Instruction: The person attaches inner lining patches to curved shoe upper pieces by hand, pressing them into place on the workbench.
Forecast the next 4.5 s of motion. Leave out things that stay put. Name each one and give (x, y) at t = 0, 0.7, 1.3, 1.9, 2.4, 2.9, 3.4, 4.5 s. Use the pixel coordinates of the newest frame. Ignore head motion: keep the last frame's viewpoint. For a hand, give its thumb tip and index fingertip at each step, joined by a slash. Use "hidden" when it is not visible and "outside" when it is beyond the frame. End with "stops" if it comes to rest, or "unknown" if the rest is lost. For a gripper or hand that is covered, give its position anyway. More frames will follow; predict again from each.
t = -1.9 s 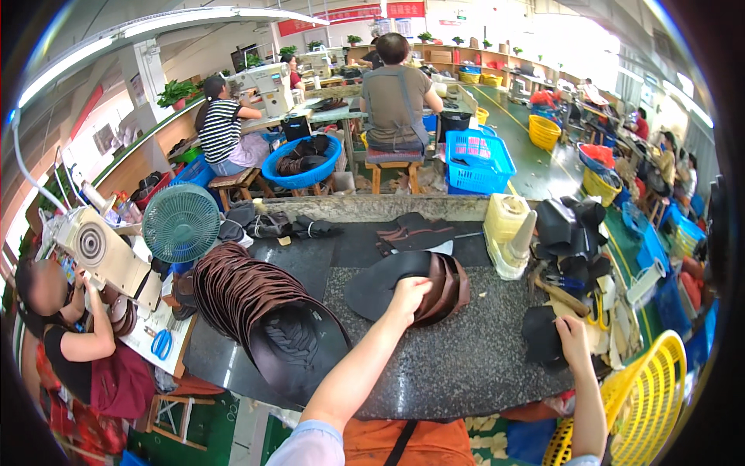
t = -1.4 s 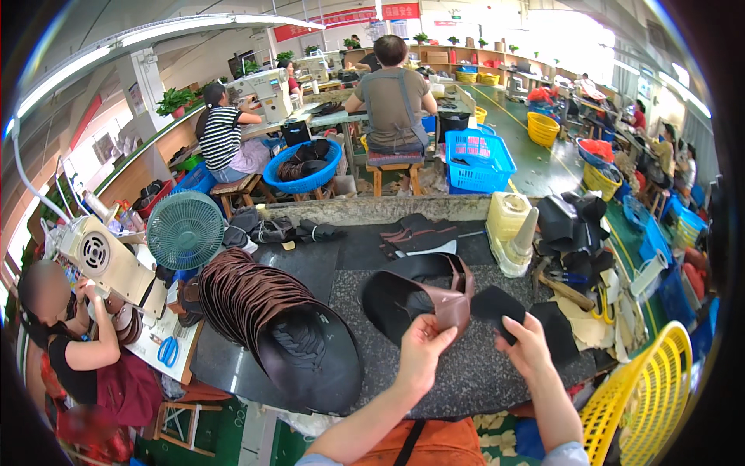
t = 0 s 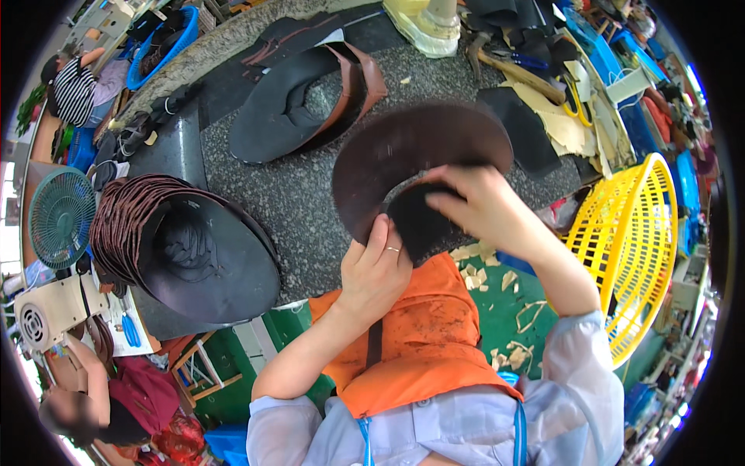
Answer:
brown shoe upper with black lining: (413, 157) (404, 140) (403, 127) (245, 330) (208, 244) (217, 247) stops
brown shoe upper with black lining: (297, 103) (297, 103) (297, 103) (297, 103) (297, 103) (290, 96) (327, 173) (327, 173)
black lining patch: (421, 217) (425, 207) (436, 194) hidden hidden hidden hidden hidden
black lining patch: hidden hidden hidden (505, 104) (505, 104) (507, 109) (515, 117) (557, 134)
left hand: (400, 251)/(404, 232) (409, 242)/(418, 224) (421, 231)/(428, 219) (232, 351)/(185, 291) (140, 215)/(162, 203) (320, 98)/(306, 88) (479, 133)/(460, 78) (541, 122)/(539, 93)
right hand: (439, 204)/(432, 186) (444, 198)/(441, 174) (490, 163)/(507, 163) (512, 116)/(516, 76) (510, 104)/(518, 72) (522, 126)/(528, 110) (531, 124)/(529, 117) (537, 105)/(542, 98)

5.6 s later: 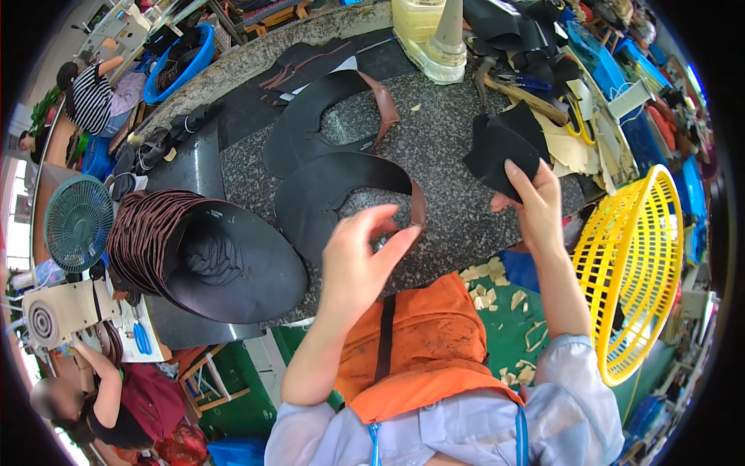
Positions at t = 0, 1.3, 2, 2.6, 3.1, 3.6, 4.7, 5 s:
brown shoe upper with black lining: (343, 200) (386, 188) (400, 174) (410, 174) (410, 176) (425, 159) (440, 168) (419, 155)
black lining patch: (503, 157) (455, 109) (450, 238) (434, 224) (436, 232) (442, 220) stops
left hand: (405, 228)/(396, 210) (424, 250)/(419, 224) (419, 276)/(423, 263) (417, 285)/(422, 275) (415, 282)/(425, 270) (442, 256)/(449, 244) (438, 255)/(446, 243) (434, 252)/(435, 239)
right hand: (509, 164)/(503, 157) (470, 129)/(456, 112) (470, 227)/(469, 216) (458, 208)/(461, 197) (454, 215)/(462, 209) (469, 219)/(473, 209) (494, 255)/(491, 240) (487, 238)/(495, 225)

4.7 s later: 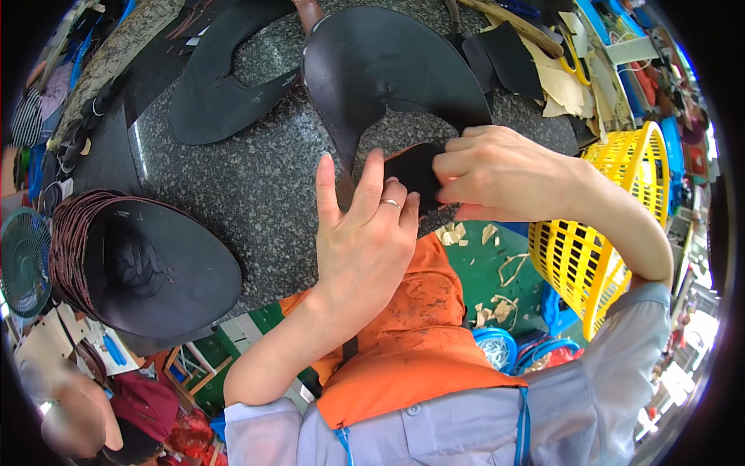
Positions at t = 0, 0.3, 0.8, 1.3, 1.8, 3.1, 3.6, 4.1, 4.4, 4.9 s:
brown shoe upper with black lining: (393, 99) (363, 84) (170, 300) (173, 288) stops
brown shoe upper with black lining: (231, 72) (231, 72) (215, 65) (291, 170) (310, 145) (305, 123) (358, 103) (373, 114) (368, 107) (402, 82)
black lining patch: (512, 61) (512, 61) (512, 61) (512, 61) (512, 61) (501, 69) (495, 226) (421, 178) (421, 178) (437, 155)
left hand: (399, 217)/(408, 200) (392, 215)/(393, 197) (131, 282)/(116, 282) (231, 176)/(229, 180) (366, 177)/(341, 150) (388, 199)/(389, 175) (392, 231)/(404, 211) (399, 242)/(402, 230) (405, 231)/(406, 220) (426, 204)/(437, 184)
right hand: (473, 215)/(469, 196) (465, 195)/(476, 179) (322, 45)/(302, 38) (399, 99)/(393, 74) (372, 64)/(367, 79) (503, 69)/(504, 43) (532, 197)/(525, 178) (438, 149)/(434, 132) (437, 152)/(435, 138) (467, 153)/(463, 123)

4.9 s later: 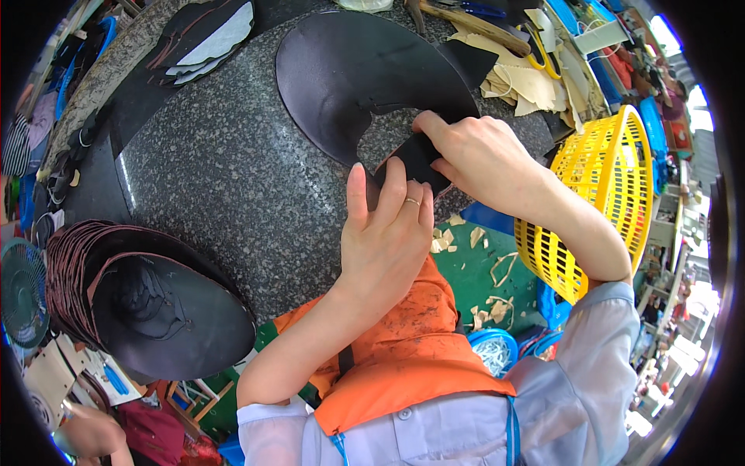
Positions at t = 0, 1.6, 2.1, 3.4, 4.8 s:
brown shoe upper with black lining: (372, 99) (378, 108) (335, 177) (156, 294) (134, 300)
tall stack of nested brown shoe uppers: (137, 296) (137, 296) (137, 296) (137, 296) (109, 341)
black lining patch: (413, 165) (431, 176) hidden hidden hidden
left hand: (407, 213)/(416, 193) (404, 211)/(415, 200) (380, 247)/(348, 157) (119, 291)/(99, 271) (122, 392)/(116, 391)
right hand: (443, 161)/(437, 131) (502, 183)/(513, 156) (398, 127)/(399, 166) (189, 266)/(145, 215) (93, 279)/(78, 276)

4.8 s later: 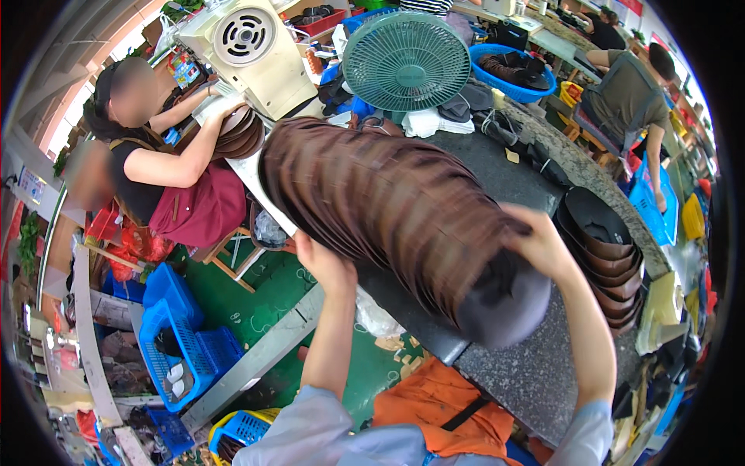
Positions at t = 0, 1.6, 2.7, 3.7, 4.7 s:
brown shoe upper with black lining: (501, 294) (491, 209) stops
brown shoe upper with black lining: (594, 224) (616, 241) (572, 341) (572, 341) (583, 356)
tall stack of nested brown shoe uppers: (396, 221) (414, 190) stops
black lining patch: hidden (619, 404) (566, 430) (561, 395) (536, 393)
left hand: (316, 224)/(310, 210) (619, 249)/(615, 244) (585, 404)/(611, 389) (552, 400)/(572, 385) (529, 414)/(541, 411)
right hand: (504, 238)/(493, 207) (637, 413)/(641, 408) (601, 427)/(604, 422) (582, 415)/(580, 410) (575, 394)/(577, 389)

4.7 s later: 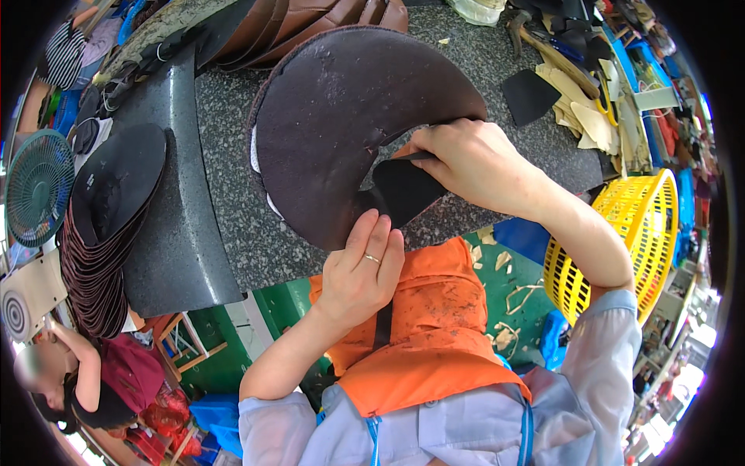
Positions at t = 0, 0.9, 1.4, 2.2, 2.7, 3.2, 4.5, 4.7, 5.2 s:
brown shoe upper with black lining: (355, 122) (388, 89) (423, 85) (427, 92) (389, 99) (449, 143) hidden hidden hidden
black lining patch: (407, 189) (429, 162) (418, 171) (419, 170) hidden hidden hidden hidden hidden
bunch of black lining patches: hidden hidden hidden hidden hidden hidden (594, 268) (587, 269) (650, 273)
left hand: (386, 246)/(393, 230) (421, 202)/(430, 185) (400, 203)/(403, 187) (405, 213)/(407, 191) (398, 210)/(404, 198) (443, 212)/(424, 157) (93, 229)/(100, 211) (110, 171)/(115, 148) (187, 107)/(206, 80)
right hand: (421, 161)/(421, 152) (448, 160)/(456, 151) (473, 199)/(453, 175) (441, 158)/(438, 141) (461, 188)/(465, 164) (467, 112)/(454, 115) (575, 274)/(589, 269) (561, 258)/(568, 258) (663, 269)/(666, 261)

